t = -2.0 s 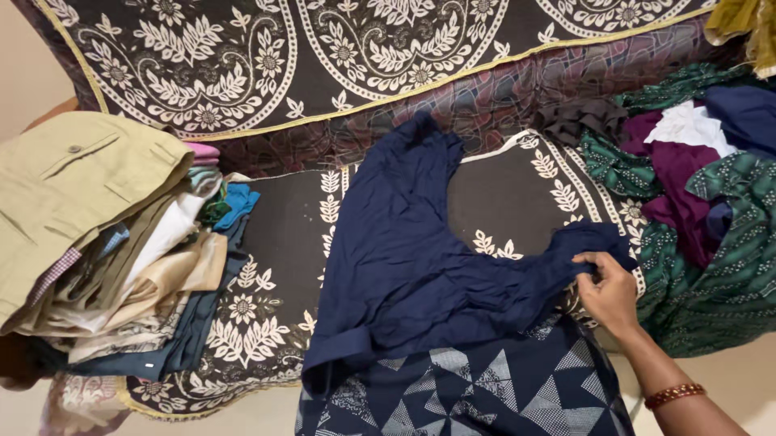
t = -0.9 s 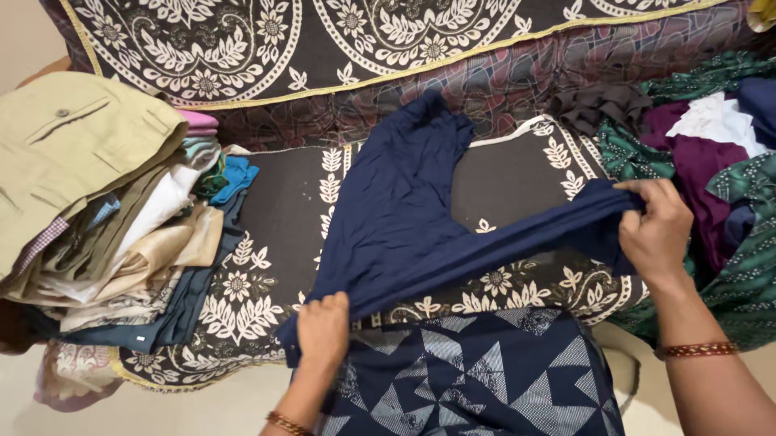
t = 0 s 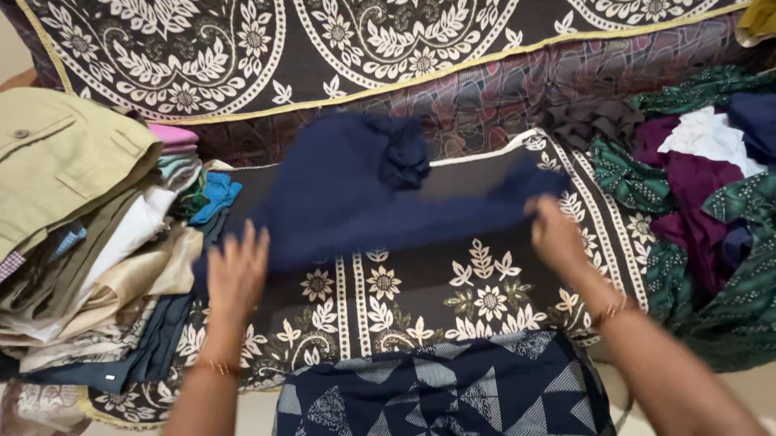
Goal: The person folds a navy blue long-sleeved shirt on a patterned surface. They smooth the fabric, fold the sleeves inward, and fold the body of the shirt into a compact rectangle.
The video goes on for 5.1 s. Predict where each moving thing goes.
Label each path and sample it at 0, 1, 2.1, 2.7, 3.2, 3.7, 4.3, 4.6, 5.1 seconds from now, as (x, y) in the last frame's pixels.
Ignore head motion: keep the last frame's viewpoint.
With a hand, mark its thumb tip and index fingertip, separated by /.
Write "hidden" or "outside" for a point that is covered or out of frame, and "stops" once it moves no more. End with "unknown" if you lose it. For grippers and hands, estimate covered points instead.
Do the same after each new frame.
navy blue long-sleeved shirt: (352, 206) (361, 237) (368, 230) (368, 232) stops
left hand: (251, 253)/(257, 226) (403, 278)/(381, 249) (401, 281)/(382, 252) stops
right hand: (543, 219)/(532, 207) (552, 214)/(558, 223) (550, 264)/(554, 260) (513, 261)/(501, 242) (589, 262)/(604, 260) (603, 279)/(570, 252) (585, 264)/(588, 255) (560, 251)/(594, 243) (496, 311)/(494, 269)

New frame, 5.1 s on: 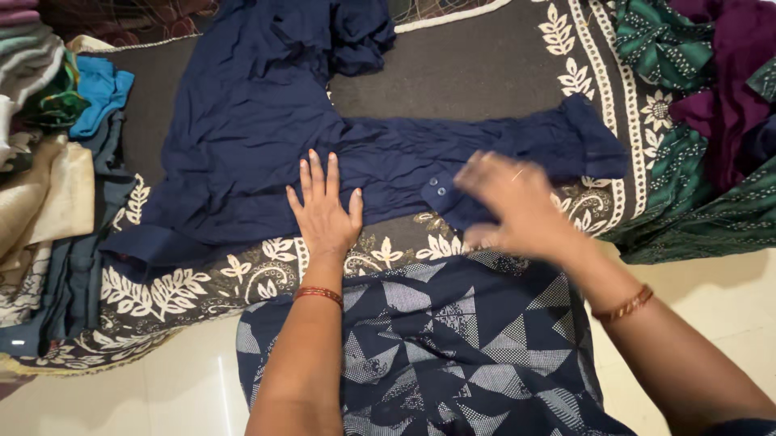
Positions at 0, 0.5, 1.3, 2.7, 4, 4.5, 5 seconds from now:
navy blue long-sleeved shirt: (310, 133) (313, 130) (315, 125) (315, 124) (306, 113) (301, 117) (300, 128)
left hand: (358, 191)/(330, 154) (358, 190)/(330, 153) (380, 201)/(331, 152) (392, 209)/(328, 145) (355, 162)/(349, 126) (342, 162)/(334, 126) (328, 229)/(308, 190)
right hand: (479, 223)/(481, 170) (591, 147)/(607, 128) (430, 154)/(431, 115) (505, 185)/(502, 180) (367, 175)/(359, 136) (355, 172)/(361, 127) (354, 172)/(361, 126)

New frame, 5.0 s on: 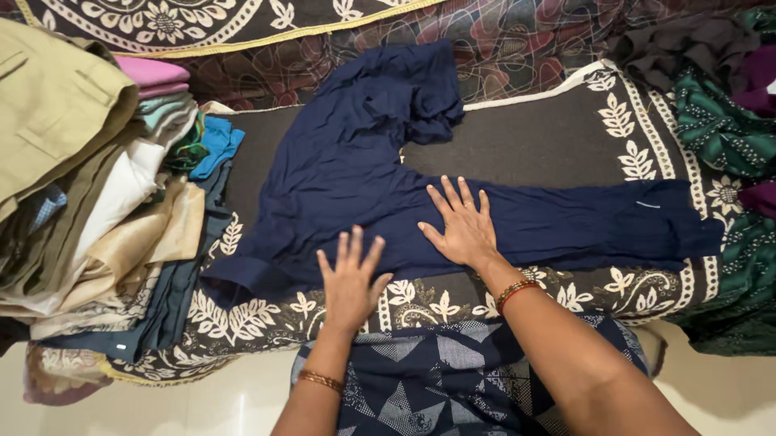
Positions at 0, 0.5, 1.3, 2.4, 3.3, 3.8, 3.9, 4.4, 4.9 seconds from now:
left hand: (393, 276)/(379, 239) (399, 279)/(405, 264) (416, 260)/(409, 241) (424, 262)/(405, 220) (433, 270)/(394, 210) (438, 272)/(389, 206) stops
right hand: (421, 226)/(431, 185) (423, 227)/(433, 186) (422, 227)/(432, 187) (392, 176)/(412, 166) (387, 238)/(377, 204) (409, 230)/(413, 188) (422, 233)/(427, 191) (466, 232)/(482, 192) (466, 230)/(480, 191)

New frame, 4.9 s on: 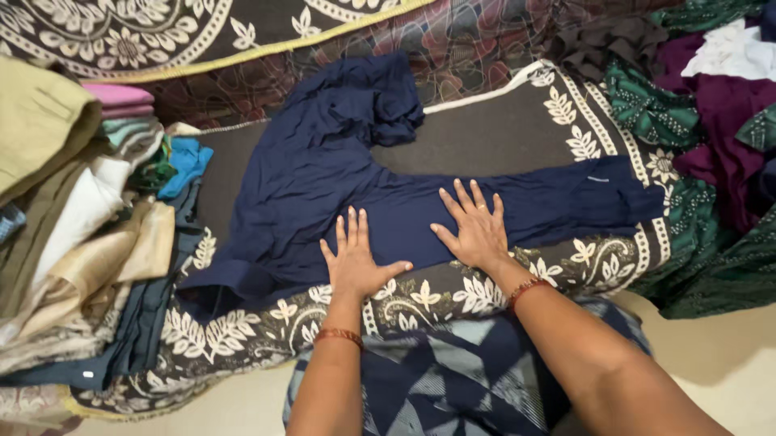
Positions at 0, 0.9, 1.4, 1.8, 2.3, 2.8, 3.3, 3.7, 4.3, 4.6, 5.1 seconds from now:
left hand: (411, 270)/(356, 211) (411, 271)/(355, 210) (436, 217)/(430, 191) (437, 209)/(425, 182) (452, 212)/(424, 180) (454, 212)/(423, 180) (475, 211)/(460, 178) (488, 220)/(455, 183) stops
right hand: (433, 229)/(442, 191) (434, 226)/(443, 189) (439, 227)/(442, 190) (444, 228)/(444, 191) (464, 227)/(467, 189) (489, 217)/(503, 180) (498, 211)/(514, 174) (597, 179)/(605, 178) (649, 185)/(669, 187) (611, 210)/(629, 216) (628, 203)/(638, 196)

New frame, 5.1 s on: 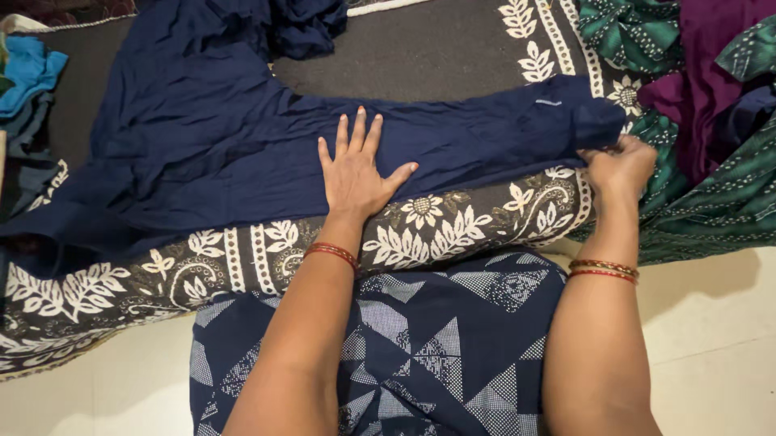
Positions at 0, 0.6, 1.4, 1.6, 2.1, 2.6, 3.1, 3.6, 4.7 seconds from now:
left hand: (416, 167)/(375, 114) (419, 176)/(374, 114) (422, 183)/(373, 114) (406, 180)/(375, 115) (417, 186)/(369, 114) (391, 166)/(375, 111) (402, 164)/(371, 112) (394, 159)/(372, 111) (394, 155)/(370, 109)
right hand: (580, 151)/(592, 143) (585, 119)/(601, 132) (539, 119)/(577, 62) (389, 152)/(386, 109) (472, 124)/(498, 86) (381, 166)/(384, 125) (476, 118)/(507, 83) (403, 142)/(408, 109) (457, 116)/(483, 81)

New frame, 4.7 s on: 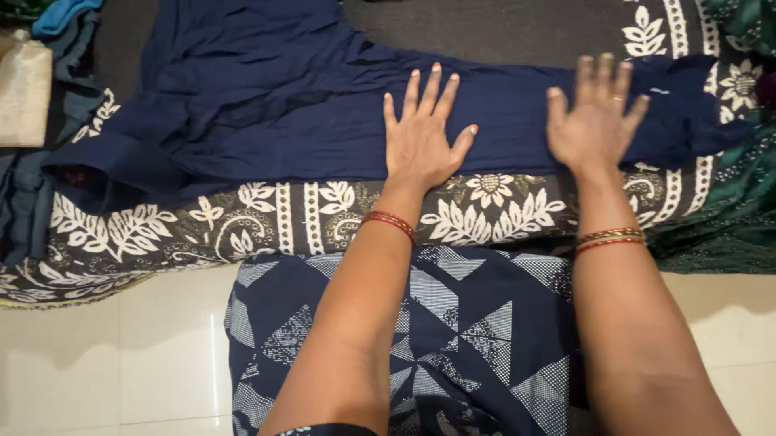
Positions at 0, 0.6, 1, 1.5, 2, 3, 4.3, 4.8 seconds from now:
navy blue long-sleeved shirt: (327, 70) (330, 67) (336, 66) (336, 68) (332, 68) (336, 74) (313, 54) (325, 48)
left hand: (474, 129)/(455, 73) (469, 131)/(454, 75) (474, 127)/(456, 72) (448, 129)/(429, 73) (316, 106)/(259, 66) (353, 109)/(325, 56) (352, 113)/(322, 59) (296, 138)/(223, 87)
right hand: (549, 93)/(584, 56) (483, 110)/(501, 67) (545, 94)/(579, 54) (466, 110)/(471, 68) (466, 111)/(480, 66) (460, 112)/(476, 63) (392, 133)/(401, 81) (454, 111)/(471, 59)

